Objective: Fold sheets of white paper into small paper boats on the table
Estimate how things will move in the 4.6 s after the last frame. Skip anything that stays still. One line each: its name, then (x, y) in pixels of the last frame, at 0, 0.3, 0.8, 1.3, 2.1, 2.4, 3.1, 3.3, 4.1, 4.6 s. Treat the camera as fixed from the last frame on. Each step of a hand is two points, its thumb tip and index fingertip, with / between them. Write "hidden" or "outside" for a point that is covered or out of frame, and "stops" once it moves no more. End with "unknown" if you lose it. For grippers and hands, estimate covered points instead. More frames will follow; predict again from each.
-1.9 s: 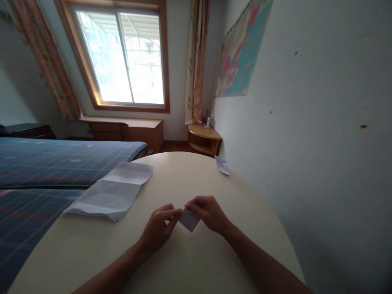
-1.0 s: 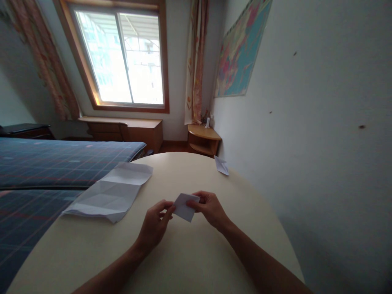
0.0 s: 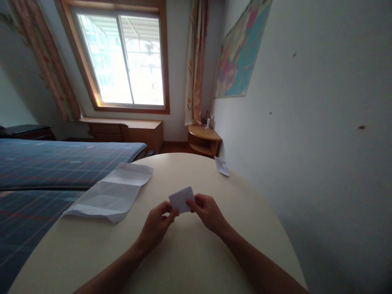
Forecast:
white paper boat: (182, 200) (184, 202) (183, 215) (181, 213) (180, 210) (177, 205) (175, 196) (176, 197) (178, 202) (178, 208)
left hand: (178, 209)/(177, 211) (179, 212)/(178, 214) (179, 211)/(179, 208) (177, 208)/(179, 208) (170, 200)/(171, 199) (163, 197)/(163, 197) (158, 194)/(155, 195) (170, 200)/(162, 195) (174, 206)/(170, 199) (176, 209)/(173, 202)
right hand: (187, 201)/(186, 206) (190, 197)/(188, 198) (184, 208)/(181, 209) (185, 208)/(183, 206) (190, 200)/(189, 199) (193, 198)/(192, 196) (199, 191)/(197, 186) (199, 191)/(196, 188) (186, 215)/(186, 193) (185, 214)/(184, 207)

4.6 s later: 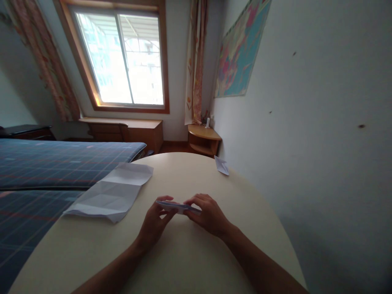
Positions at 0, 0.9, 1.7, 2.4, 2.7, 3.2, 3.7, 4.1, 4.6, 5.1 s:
left hand: (176, 208)/(172, 202) (177, 209)/(174, 208) (178, 206)/(176, 204) (176, 203)/(175, 202) (173, 202)/(173, 200) (177, 205)/(176, 205) (177, 204)/(172, 194) (174, 202)/(170, 194) (174, 203)/(170, 191) (175, 206)/(174, 194)
right hand: (185, 213)/(184, 206) (186, 210)/(187, 209) (184, 214)/(186, 205) (189, 211)/(185, 203) (189, 214)/(186, 203) (187, 210)/(187, 208) (186, 206)/(185, 206) (178, 216)/(180, 207) (184, 209)/(180, 206) (189, 204)/(184, 201)

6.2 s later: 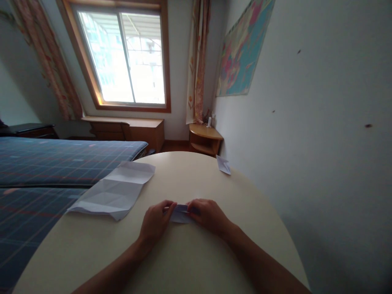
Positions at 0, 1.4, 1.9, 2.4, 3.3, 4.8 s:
white paper boat: (181, 213) (186, 214) (187, 213) (188, 212) (187, 204) (183, 189)
left hand: (176, 203)/(177, 206) (173, 210)/(181, 207) (172, 212)/(183, 208) (171, 214)/(181, 203) (174, 211)/(175, 209) (171, 209)/(171, 198)
right hand: (190, 213)/(187, 212) (201, 206)/(194, 207) (202, 207)/(193, 208) (200, 222)/(191, 203) (206, 197)/(204, 192) (197, 202)/(194, 203)

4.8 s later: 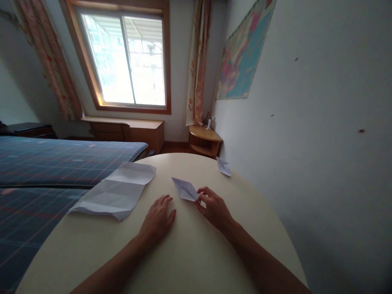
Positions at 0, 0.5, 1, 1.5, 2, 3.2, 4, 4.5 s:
white paper boat: (186, 190) (208, 170) (212, 166) stops
creased white paper sheet: (118, 191) (118, 191) (118, 191) (118, 191) (118, 191) (126, 191) (190, 213) (191, 224)
left hand: (172, 209)/(173, 199) (172, 210)/(173, 201) (172, 210)/(174, 202) (172, 210)/(174, 202) (171, 208)/(172, 199) (161, 200)/(160, 184) (177, 221)/(179, 208) (183, 226)/(184, 207)
right hand: (198, 203)/(196, 203) (215, 178)/(215, 179) (217, 172)/(216, 171) (218, 172)/(218, 172) (211, 179)/(209, 174) (201, 195)/(202, 185) (189, 218)/(189, 201) (187, 213)/(187, 199)

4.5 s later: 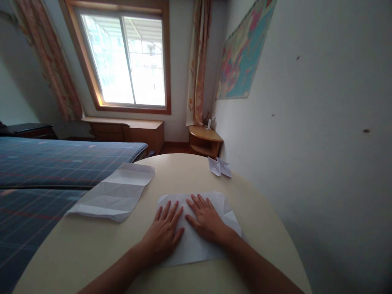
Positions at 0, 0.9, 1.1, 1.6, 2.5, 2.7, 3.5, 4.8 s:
creased white paper sheet: (190, 226) (191, 222) (190, 223) (190, 222) (188, 216) (185, 215) (182, 214) (188, 218)
left hand: (183, 228)/(184, 208) (177, 218)/(178, 201) (172, 213)/(170, 198) (173, 214)/(178, 201) (172, 212)/(171, 198) (171, 212)/(168, 197) (170, 213)/(166, 200) (178, 222)/(179, 203)
right hand: (186, 215)/(186, 200) (193, 204)/(195, 192) (203, 197)/(207, 186) (188, 208)/(193, 193) (204, 197)/(211, 187) (195, 200)/(200, 186) (185, 210)/(197, 193) (197, 223)/(196, 196)

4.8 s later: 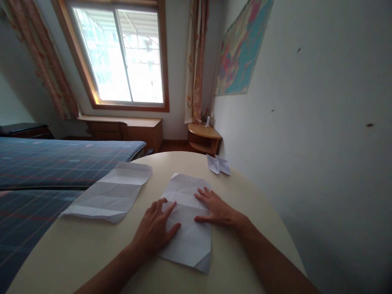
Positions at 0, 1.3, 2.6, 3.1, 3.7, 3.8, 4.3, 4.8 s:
creased white paper sheet: (186, 217) (184, 205) (185, 206) (186, 217) (188, 219) (188, 219) (187, 216) (186, 214)
left hand: (176, 222)/(177, 203) (160, 195)/(158, 197) (165, 205)/(165, 205) (179, 228)/(182, 206) (183, 233)/(184, 207) (184, 234)/(183, 208) (180, 224)/(181, 205) (179, 223)/(178, 204)
right hand: (195, 223)/(194, 195) (203, 186)/(202, 187) (201, 193)/(206, 185) (203, 196)/(204, 189) (183, 214)/(182, 199) (185, 210)/(186, 196) (177, 214)/(178, 199) (193, 200)/(200, 188)

